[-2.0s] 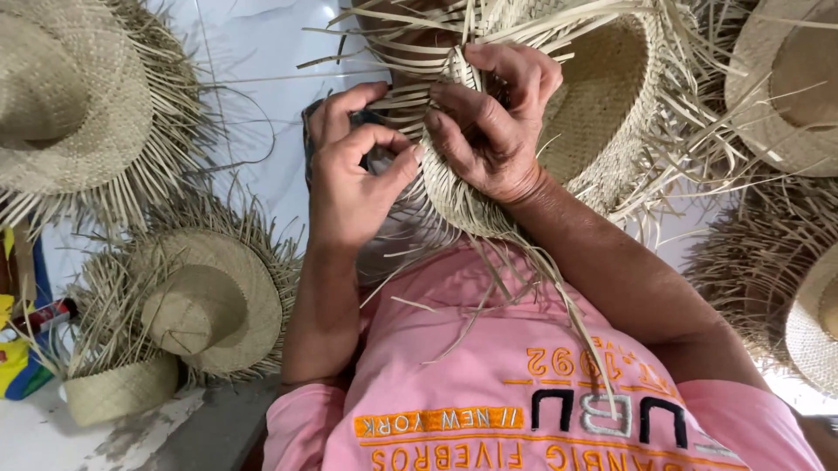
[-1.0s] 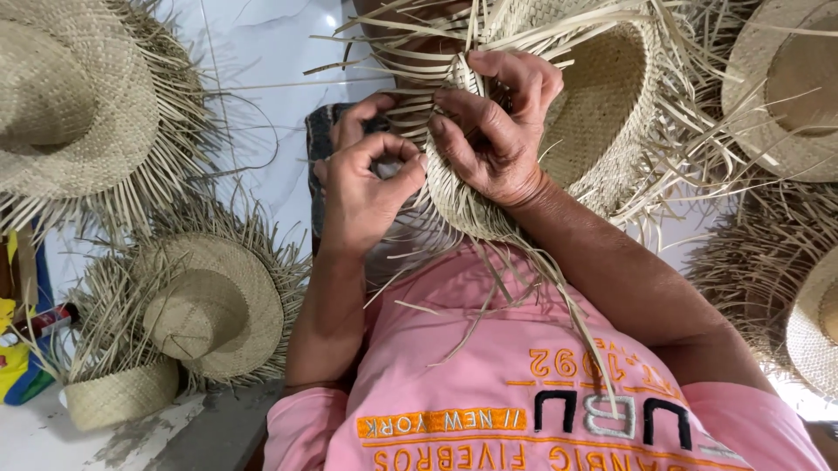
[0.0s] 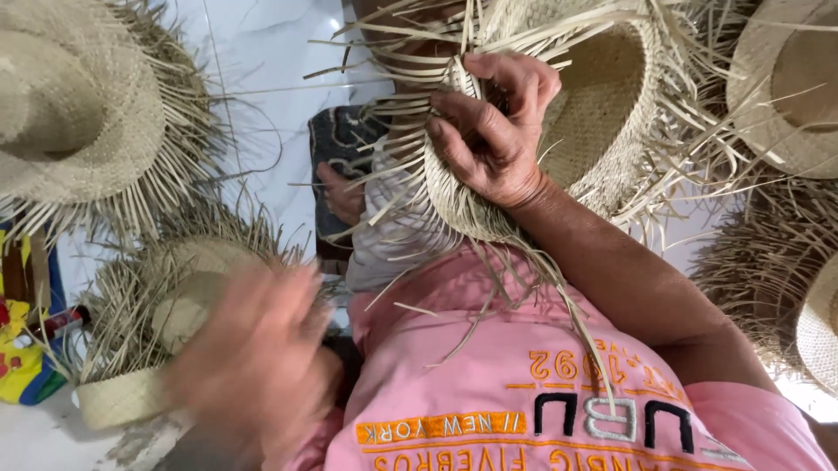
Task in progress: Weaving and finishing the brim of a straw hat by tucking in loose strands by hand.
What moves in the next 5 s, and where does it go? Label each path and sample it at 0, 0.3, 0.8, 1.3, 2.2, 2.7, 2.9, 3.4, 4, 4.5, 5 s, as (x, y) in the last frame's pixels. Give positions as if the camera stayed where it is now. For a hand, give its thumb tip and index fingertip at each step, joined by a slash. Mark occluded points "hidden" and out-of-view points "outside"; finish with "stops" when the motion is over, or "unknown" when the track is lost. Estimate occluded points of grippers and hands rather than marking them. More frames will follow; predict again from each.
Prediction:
left hand: (318, 363)/(312, 323) (424, 174)/(406, 175) (408, 199)/(394, 212) (382, 260)/(366, 258) (295, 299)/(290, 296) (430, 197)/(415, 198) (426, 202)/(413, 205) (304, 305)/(288, 316) (470, 192)/(461, 192) (431, 355)/(430, 366) (434, 238)/(418, 243)

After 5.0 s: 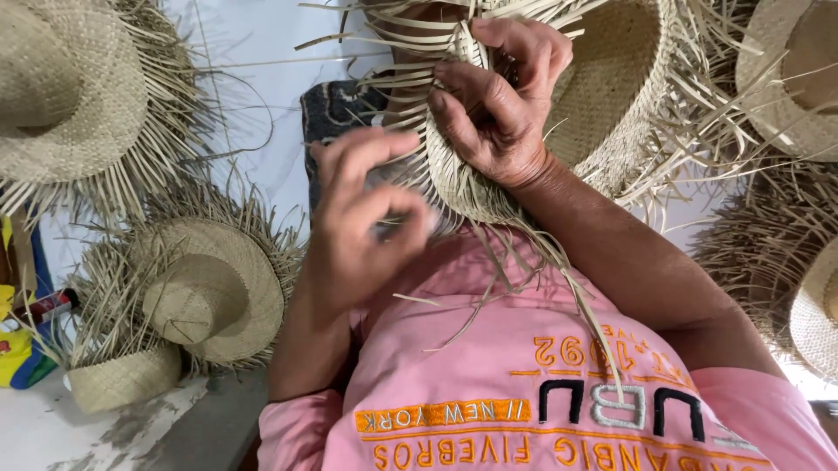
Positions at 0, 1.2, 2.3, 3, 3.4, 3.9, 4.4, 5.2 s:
partly woven straw hat with loose strands: (576, 86) (574, 85) (574, 83) (576, 86) (576, 88) (579, 89) (580, 87) (561, 77)
left hand: (433, 220)/(417, 225) (417, 305)/(397, 267) (345, 365)/(335, 350) (410, 247)/(396, 248) (414, 304)/(363, 258) (448, 210)/(428, 207) (441, 210)/(430, 209) (415, 84)/(371, 56)
right hand: (429, 91)/(441, 73) (428, 95)/(438, 74) (427, 90)/(437, 72) (430, 89)/(440, 70) (433, 90)/(442, 70) (434, 92)/(445, 71) (433, 93)/(443, 70) (427, 202)/(423, 182)

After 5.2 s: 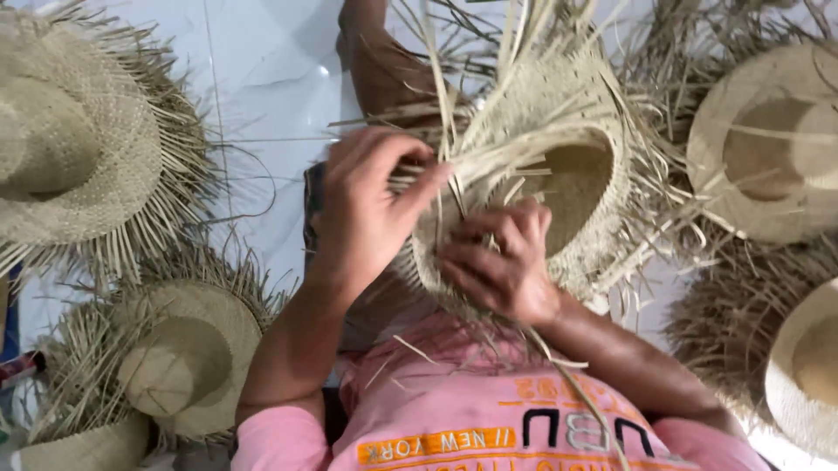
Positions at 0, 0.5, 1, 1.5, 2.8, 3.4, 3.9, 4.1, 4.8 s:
partly woven straw hat with loose strands: (540, 181) (553, 162) (557, 190) (557, 181) (556, 173) stops
left hand: (445, 177)/(420, 158) (445, 205)/(426, 214) (472, 212)/(456, 223) (472, 208)/(452, 215) (460, 217)/(468, 199) (460, 222)/(471, 195) (461, 220)/(463, 187) (461, 222)/(467, 191) (465, 221)/(449, 216)
right hand: (440, 261)/(440, 244) (517, 235)/(528, 214) (473, 289)/(490, 224) (468, 293)/(466, 283) (479, 215)/(470, 185) (478, 232)/(462, 212) (479, 227)/(462, 205) (475, 233)/(474, 215) (402, 295)/(398, 293)

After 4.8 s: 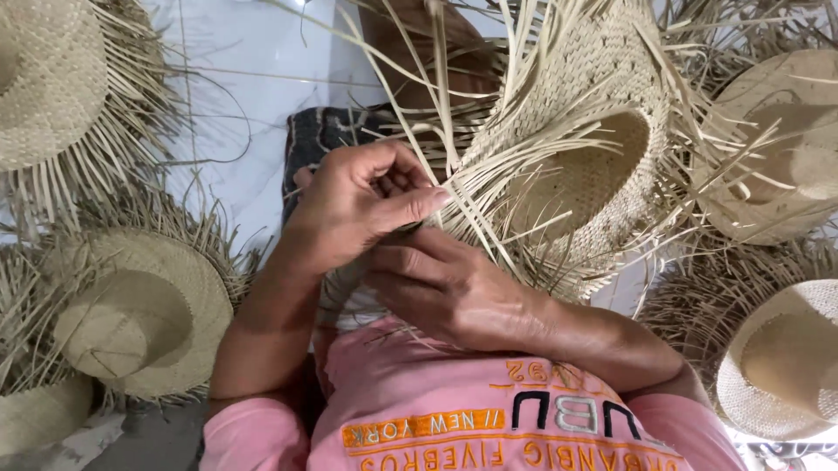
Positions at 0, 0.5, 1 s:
left hand: (449, 197)/(430, 189) (412, 201)/(425, 194) (419, 199)/(430, 195)
right hand: (375, 288)/(369, 284) (454, 219)/(440, 214) (452, 215)/(447, 207)

